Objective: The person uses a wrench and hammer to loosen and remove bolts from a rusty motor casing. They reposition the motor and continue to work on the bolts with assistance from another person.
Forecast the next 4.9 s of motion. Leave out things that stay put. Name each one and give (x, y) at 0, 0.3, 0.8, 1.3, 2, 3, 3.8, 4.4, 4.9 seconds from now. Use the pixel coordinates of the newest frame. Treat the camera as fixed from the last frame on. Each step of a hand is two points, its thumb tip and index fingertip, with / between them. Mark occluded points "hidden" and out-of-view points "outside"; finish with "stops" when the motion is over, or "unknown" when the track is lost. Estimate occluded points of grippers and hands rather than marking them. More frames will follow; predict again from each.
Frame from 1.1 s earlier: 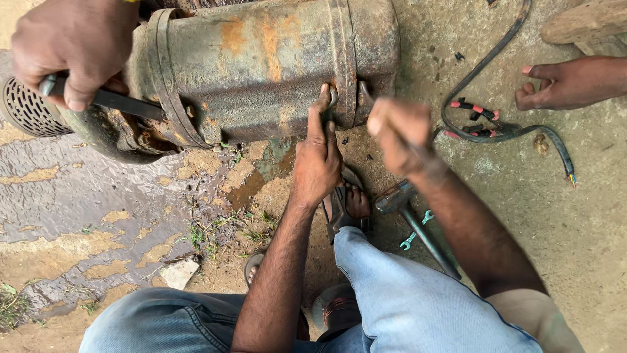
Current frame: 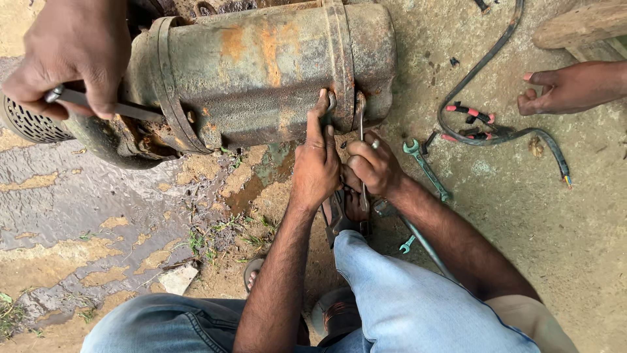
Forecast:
large steel open-ended wrench: (362, 149) (416, 166) (361, 149) (408, 130) (422, 124) (429, 128) (426, 133) (399, 173) (435, 77)
right hand: (348, 158)/(359, 165) (399, 156)/(401, 165) (346, 166)/(359, 169) (390, 110)/(397, 127) (413, 109)/(411, 125) (415, 105)/(412, 124) (414, 115)/(412, 132) (387, 168)/(389, 174) (419, 57)/(423, 92)

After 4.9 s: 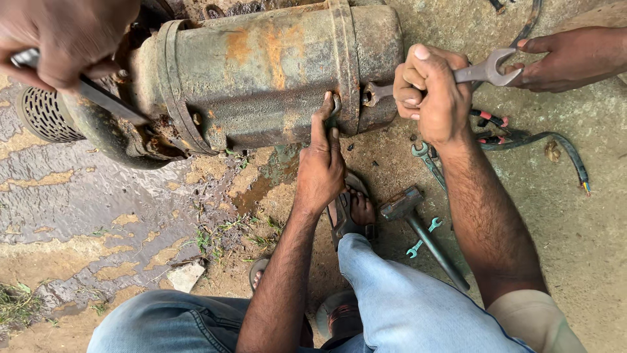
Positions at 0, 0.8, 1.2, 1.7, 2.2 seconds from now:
large steel open-ended wrench: (443, 80) (403, 169) (388, 161) stops
right hand: (427, 59)/(430, 95) (400, 176)/(394, 168) (375, 117)/(374, 97) (372, 106)/(373, 90) (371, 106)/(374, 91)

